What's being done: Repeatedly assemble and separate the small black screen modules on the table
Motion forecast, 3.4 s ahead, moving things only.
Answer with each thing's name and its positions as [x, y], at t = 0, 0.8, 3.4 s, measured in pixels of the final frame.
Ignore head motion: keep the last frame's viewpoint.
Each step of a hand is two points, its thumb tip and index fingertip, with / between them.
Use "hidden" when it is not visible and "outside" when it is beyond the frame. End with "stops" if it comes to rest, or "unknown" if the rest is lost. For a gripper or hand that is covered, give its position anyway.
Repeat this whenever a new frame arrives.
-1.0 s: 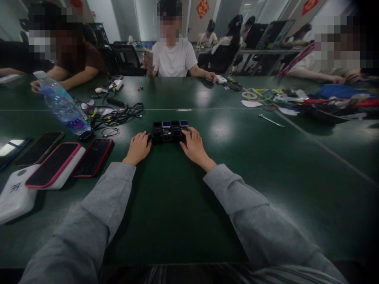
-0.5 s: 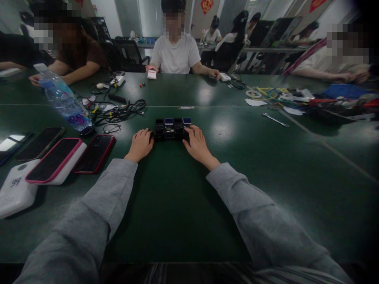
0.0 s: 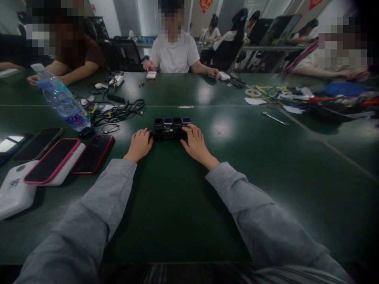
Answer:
small circuit board with screen: [187, 126] [190, 127] outside
right hand: [184, 140]/[182, 129] [192, 136]/[192, 130] [307, 158]/[333, 137]

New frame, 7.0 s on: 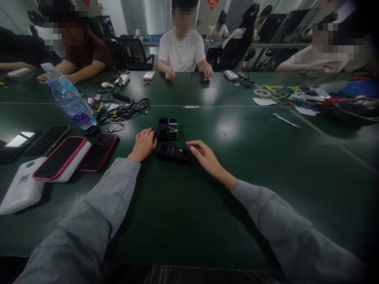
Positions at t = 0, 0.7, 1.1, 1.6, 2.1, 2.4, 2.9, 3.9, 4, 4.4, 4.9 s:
black plastic module casing: [163, 129] [163, 129] [163, 129] [165, 129] [171, 131] [172, 131] [174, 132] [183, 130] [183, 130] [181, 130] [180, 131]
small circuit board with screen: [173, 128] [173, 128] [173, 128] [173, 128] [177, 125] [178, 125] [181, 127] [192, 127] stops
black plastic module casing: [173, 153] [173, 153] [173, 153] [173, 152] [173, 152] [173, 152] [173, 152] [168, 148] [162, 140] [162, 130] [162, 129]
small circuit board with screen: [172, 153] [171, 153] [172, 153] [171, 152] [171, 152] [171, 152] [171, 152] [161, 138] [160, 137] [162, 128] [162, 127]
left hand: [156, 138]/[156, 133] [156, 138]/[156, 133] [156, 138]/[156, 132] [157, 139]/[160, 135] [159, 139]/[166, 134] [159, 139]/[166, 134] [159, 139]/[165, 134] [180, 156]/[183, 146] [174, 152]/[180, 144] [161, 146]/[172, 135] [165, 146]/[172, 136]
right hand: [192, 148]/[187, 144] [190, 151]/[186, 149] [190, 151]/[186, 150] [191, 143]/[187, 136] [181, 141]/[179, 129] [181, 141]/[178, 130] [181, 142]/[180, 136] [185, 139]/[187, 135] [186, 140]/[187, 135] [187, 141]/[185, 135] [189, 140]/[189, 132]

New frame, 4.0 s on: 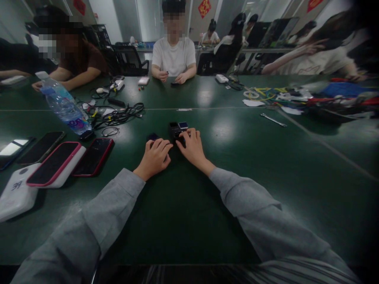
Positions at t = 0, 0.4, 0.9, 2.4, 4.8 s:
small circuit board with screen: [184, 129] [183, 129] [183, 132] outside hidden
black plastic module casing: [155, 143] [156, 133] stops
small circuit board with screen: [153, 140] [156, 130] stops
left hand: [167, 154]/[173, 146] [154, 148]/[165, 137] [159, 148]/[165, 138] stops
right hand: [178, 141]/[179, 137] [179, 142]/[177, 137] [182, 142]/[181, 134] [285, 168]/[296, 146] unknown

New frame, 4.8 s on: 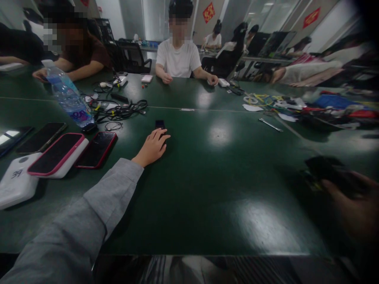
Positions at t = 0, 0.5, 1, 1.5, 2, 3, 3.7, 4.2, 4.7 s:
black plastic module casing: hidden [190, 132] [198, 133] [193, 140] [190, 139] [186, 136] stops
small circuit board with screen: hidden hidden [193, 140] [193, 139] [190, 139] [187, 136] stops
black plastic module casing: [160, 128] [160, 128] [160, 128] [160, 128] [166, 129] [175, 133] [175, 134] stops
small circuit board with screen: [160, 126] [160, 126] [160, 126] [160, 126] [166, 128] [175, 132] [174, 134] stops
left hand: [165, 145]/[170, 136] [164, 145]/[170, 137] [165, 145]/[171, 136] [165, 145]/[171, 136] [170, 148]/[177, 138] [176, 150]/[185, 141] [175, 146]/[174, 141] stops

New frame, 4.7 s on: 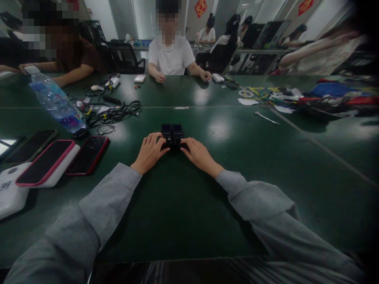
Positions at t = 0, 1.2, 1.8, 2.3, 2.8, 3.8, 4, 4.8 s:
black plastic module casing: [178, 136] [174, 132] [175, 130] [176, 130] [181, 129] [185, 128] [185, 128] [175, 126]
small circuit board with screen: [178, 136] [174, 132] [175, 130] [176, 130] [181, 129] [185, 128] [185, 128] [189, 126]
black plastic module casing: [166, 136] [164, 132] [165, 129] [164, 130] [160, 127] [144, 117] [148, 128] [152, 131]
small circuit board with screen: [166, 135] [164, 131] [165, 129] [164, 130] [161, 127] [161, 131] stops
left hand: [169, 148]/[164, 142] [168, 143]/[164, 140] [169, 142]/[165, 138] [166, 141]/[163, 137] [161, 139]/[159, 135] [152, 133]/[148, 131] [150, 138]/[149, 135] [153, 141]/[152, 137]
right hand: [182, 148]/[180, 143] [175, 145]/[177, 140] [176, 143]/[177, 138] [176, 141]/[179, 136] [178, 137]/[187, 134] [185, 134]/[191, 130] [185, 136]/[189, 126] [178, 137]/[175, 125]

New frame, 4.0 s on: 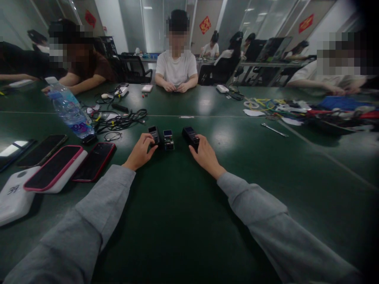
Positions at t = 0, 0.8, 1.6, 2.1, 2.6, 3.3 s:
black plastic module casing: [191, 138] [181, 136] [177, 140] stops
right hand: [192, 146]/[196, 136] [185, 147]/[182, 135] [178, 151]/[179, 143] [177, 152]/[178, 147] stops

